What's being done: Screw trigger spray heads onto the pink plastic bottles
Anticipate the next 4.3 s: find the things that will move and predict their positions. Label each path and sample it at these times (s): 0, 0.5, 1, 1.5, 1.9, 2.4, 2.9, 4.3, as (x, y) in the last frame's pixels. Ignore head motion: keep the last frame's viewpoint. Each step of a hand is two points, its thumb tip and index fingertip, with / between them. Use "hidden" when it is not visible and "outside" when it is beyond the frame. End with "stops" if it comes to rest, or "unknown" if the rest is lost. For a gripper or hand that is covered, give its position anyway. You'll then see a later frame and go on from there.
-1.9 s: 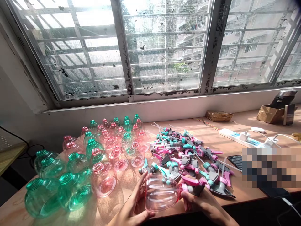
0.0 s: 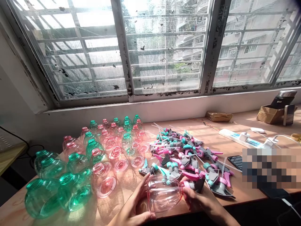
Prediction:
right hand: (183, 187)/(184, 193) (183, 186)/(182, 187) (183, 185)/(180, 188) (183, 186)/(181, 195) (183, 185)/(183, 196) (185, 183)/(182, 183) stops

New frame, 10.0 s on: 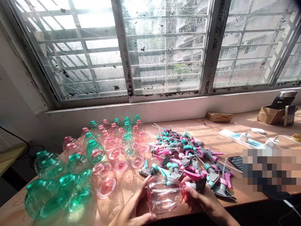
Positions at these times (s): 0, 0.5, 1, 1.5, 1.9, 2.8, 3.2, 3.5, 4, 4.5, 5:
right hand: (186, 187)/(183, 187) (186, 187)/(182, 185) (185, 187)/(182, 188) (186, 186)/(183, 186) (185, 187)/(181, 188) (186, 187)/(180, 185) (185, 186)/(183, 188) (185, 187)/(182, 187) (184, 185)/(183, 199) (184, 185)/(183, 197) (185, 184)/(183, 195)

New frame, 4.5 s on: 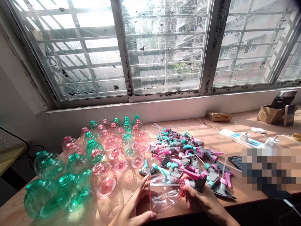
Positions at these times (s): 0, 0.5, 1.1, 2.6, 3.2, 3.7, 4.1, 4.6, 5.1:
left hand: (153, 216)/(150, 176) (153, 214)/(152, 176) (152, 216)/(149, 174) (152, 222)/(150, 179) (153, 219)/(151, 178) (152, 218)/(149, 178) stops
right hand: (184, 185)/(183, 197) (185, 184)/(182, 195) (185, 183)/(182, 184) stops

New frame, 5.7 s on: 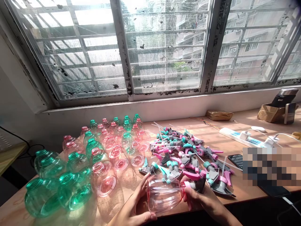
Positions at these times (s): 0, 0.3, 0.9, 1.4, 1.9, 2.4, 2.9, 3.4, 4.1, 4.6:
right hand: (186, 187)/(183, 189) (185, 186)/(183, 191) (185, 186)/(183, 199) (186, 185)/(182, 189) (185, 186)/(182, 184) (185, 186)/(183, 185) (186, 187)/(183, 187) (186, 187)/(183, 186) (186, 187)/(184, 188) (185, 188)/(183, 189)

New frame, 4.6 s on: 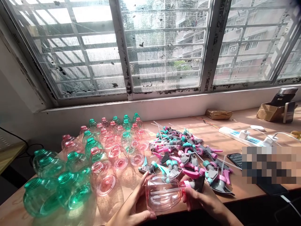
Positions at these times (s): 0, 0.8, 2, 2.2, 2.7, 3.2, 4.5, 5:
left hand: (153, 218)/(150, 174) (152, 213)/(149, 174) (150, 212)/(147, 172) (152, 214)/(150, 175) (151, 211)/(147, 173) (151, 210)/(147, 173) (152, 215)/(151, 175) (152, 214)/(148, 173)
right hand: (185, 187)/(182, 188) (184, 187)/(181, 188) (184, 187)/(183, 196) (184, 187)/(182, 196) (184, 185)/(182, 185) stops

